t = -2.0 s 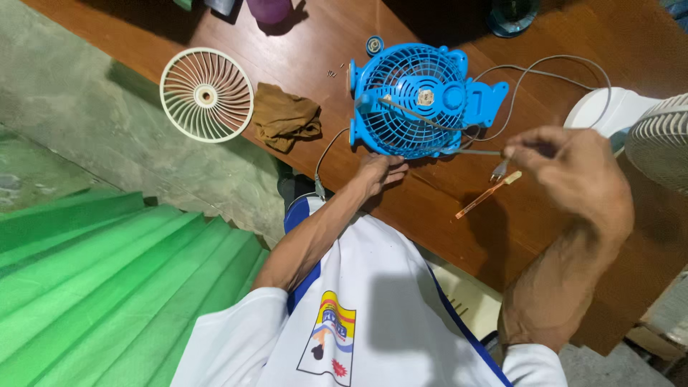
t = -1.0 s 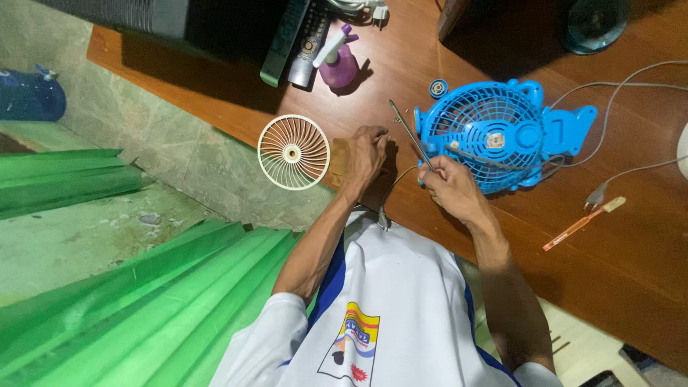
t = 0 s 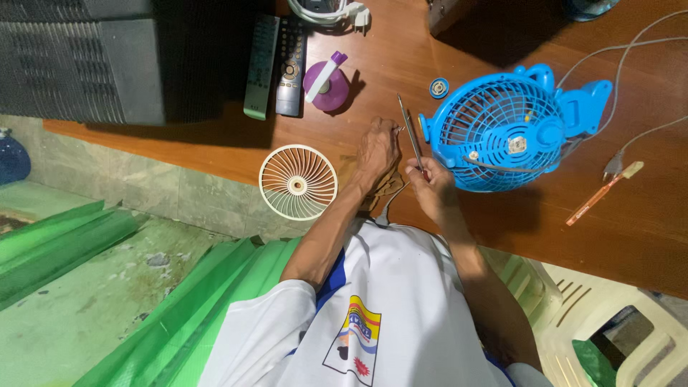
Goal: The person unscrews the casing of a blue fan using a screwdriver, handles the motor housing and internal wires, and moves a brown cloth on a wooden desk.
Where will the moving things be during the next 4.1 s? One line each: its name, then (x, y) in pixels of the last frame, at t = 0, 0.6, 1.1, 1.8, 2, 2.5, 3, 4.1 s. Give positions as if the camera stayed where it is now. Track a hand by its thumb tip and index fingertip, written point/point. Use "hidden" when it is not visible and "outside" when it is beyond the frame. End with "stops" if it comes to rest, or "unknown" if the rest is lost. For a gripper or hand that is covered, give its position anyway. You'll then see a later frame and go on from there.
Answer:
long screwdriver with red and purple handle: (414, 140) (435, 128) (483, 143) (659, 181) (658, 173) (628, 159) (620, 151) (616, 154)
small metal screw: hidden (413, 154) (442, 173) (583, 186) (587, 178) (572, 172) (565, 169) hidden
left hand: (394, 133)/(394, 125) (408, 157)/(407, 154) (445, 179)/(446, 173) (580, 222)/(571, 220) (586, 206)/(583, 209) (556, 185)/(564, 190) (548, 180)/(559, 182) (551, 177)/(555, 177)
right hand: (409, 171)/(409, 165) (422, 160)/(420, 161) (458, 178)/(453, 178) (614, 195)/(607, 194) (618, 187)/(611, 185) (595, 178)/(590, 175) (584, 176)/(584, 173) (607, 187)/(612, 176)

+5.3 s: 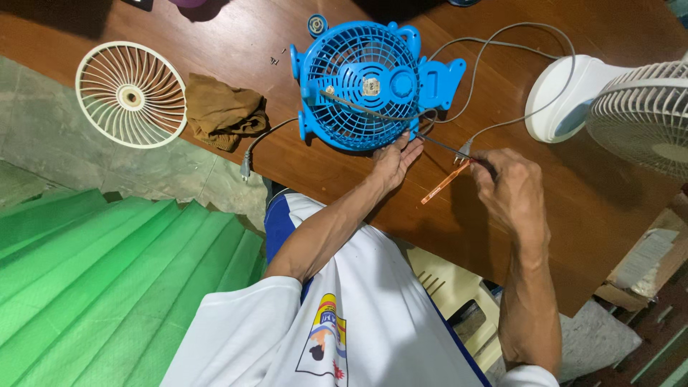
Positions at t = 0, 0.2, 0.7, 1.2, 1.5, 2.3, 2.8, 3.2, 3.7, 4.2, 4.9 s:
long screwdriver with red and purple handle: (457, 152) (457, 150) (445, 137) (447, 137) (448, 136) (439, 129) (451, 134) (451, 135) (450, 132) (451, 131) (456, 132)
left hand: (406, 135)/(409, 133) (407, 135)/(410, 133) (409, 134)/(413, 133) (411, 134)/(415, 132) (413, 133)/(415, 131) (411, 132)/(415, 128) (414, 133)/(417, 129) (415, 132)/(418, 129) stops
right hand: (476, 164)/(475, 153) (477, 161)/(473, 149) (453, 134)/(460, 133) (451, 137)/(461, 124) (449, 139)/(460, 125) (448, 130)/(465, 125) (453, 137)/(465, 122) (456, 143)/(468, 127) (455, 140)/(472, 138) (458, 132)/(476, 138) (457, 139)/(474, 123)

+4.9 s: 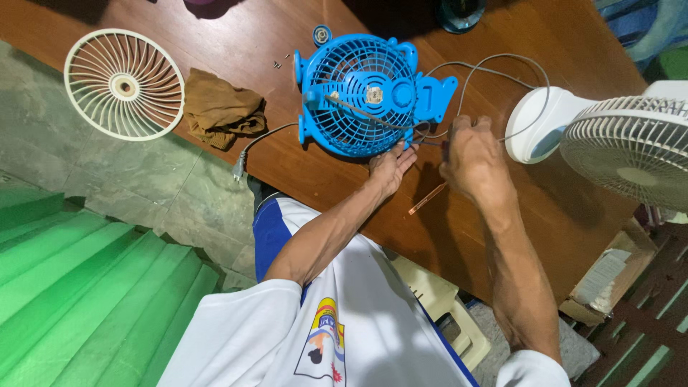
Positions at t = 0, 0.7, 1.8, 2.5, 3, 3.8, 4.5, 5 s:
long screwdriver with red and purple handle: (441, 145) (438, 145) (435, 141) (435, 142) (434, 140) (439, 150) (443, 158) (416, 131)
left hand: (401, 144)/(404, 140) (404, 142)/(405, 139) (402, 142)/(403, 139) (401, 143)/(403, 139) (400, 142)/(403, 139) (379, 148)/(379, 153) (320, 152)/(321, 148) (320, 148)/(322, 148)
right hand: (441, 152)/(457, 138) (442, 150)/(456, 145) (442, 141)/(453, 147) (441, 142)/(455, 139) (446, 143)/(454, 141) (460, 153)/(463, 141) (460, 164)/(460, 154) (450, 135)/(433, 131)

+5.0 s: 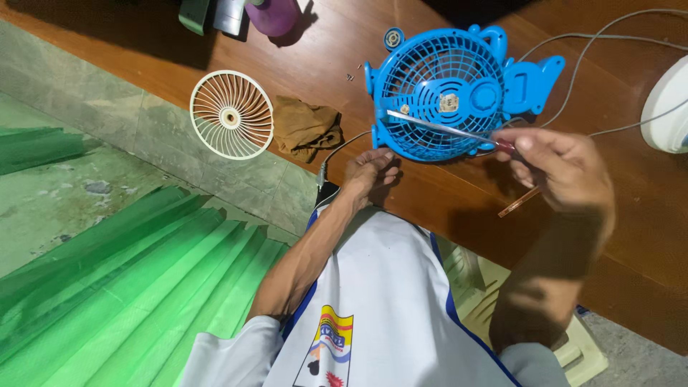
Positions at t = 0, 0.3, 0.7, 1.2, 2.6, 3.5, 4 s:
long screwdriver with red and purple handle: (478, 138) (436, 114) (400, 111) (381, 115) (389, 123) (394, 122) (397, 111)
small metal screw: (349, 76) hidden hidden hidden hidden (363, 96) (378, 124)
left hand: (388, 155)/(391, 154) (374, 139)/(376, 140) (354, 91)/(356, 81) (356, 86)/(364, 80) (356, 90)/(361, 84) (353, 94)/(359, 100) (369, 117)/(378, 127)
right hand: (520, 140)/(502, 135) (478, 142)/(461, 123) (404, 143)/(405, 129) (371, 145)/(375, 140) (375, 153)/(377, 149) (378, 151)/(381, 147) (378, 138)/(386, 132)

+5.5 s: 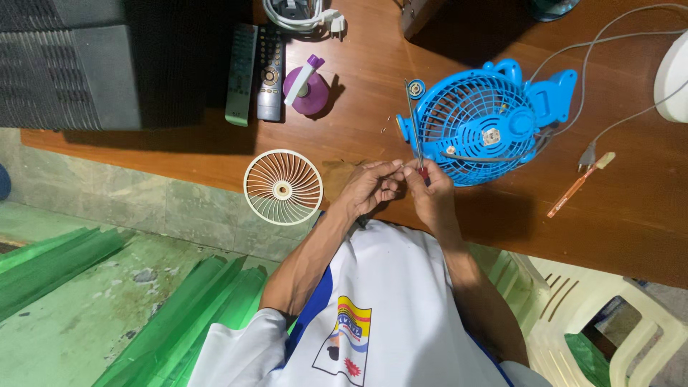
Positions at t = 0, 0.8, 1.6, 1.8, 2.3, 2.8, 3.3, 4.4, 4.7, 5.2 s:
long screwdriver with red and purple handle: (417, 141) (401, 133) (403, 124) (405, 131) (434, 197) (432, 223) (437, 230) (432, 225) (434, 223) (438, 219)
small metal screw: (403, 166) (397, 156) (391, 155) (390, 155) (386, 155) (389, 175) (395, 184) (393, 185) (396, 185) (414, 179)
left hand: (394, 162)/(398, 169) (391, 150)/(402, 158) (396, 137)/(402, 140) (392, 141)/(398, 142) (378, 155)/(385, 156) (383, 171)/(390, 174) (385, 182)/(395, 184) (387, 184)/(397, 186) (392, 186)/(402, 187) (411, 178)/(419, 183)
right hand: (407, 169)/(407, 170) (401, 163)/(403, 157) (405, 150)/(412, 134) (417, 162)/(424, 148) (449, 220)/(451, 204) (449, 245)/(449, 231) (452, 247)/(452, 234) (448, 239)/(449, 227) (449, 238)/(456, 228) (448, 231)/(452, 224)

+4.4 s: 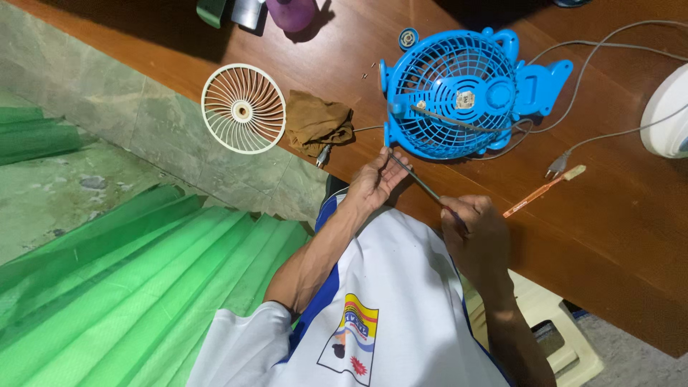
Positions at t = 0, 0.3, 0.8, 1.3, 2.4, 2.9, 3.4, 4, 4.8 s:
long screwdriver with red and purple handle: (430, 193) (434, 192) (440, 188) (440, 189) (443, 172) (440, 157) (449, 145) stops
small metal screw: (389, 151) (392, 152) (410, 150) (415, 151) hidden hidden hidden hidden hidden
left hand: (383, 149)/(392, 153) (388, 151)/(397, 155) (407, 148)/(414, 155) (409, 151)/(417, 155) (422, 161)/(424, 153) (429, 161)/(427, 152) (432, 150)/(432, 145) stops
right hand: (443, 211)/(446, 199) (446, 209)/(454, 201) (448, 202)/(453, 196) (446, 203)/(449, 197) (448, 181)/(446, 168) (439, 163)/(437, 150) (444, 152)/(463, 143) (441, 151)/(453, 139) (440, 152)/(461, 141)

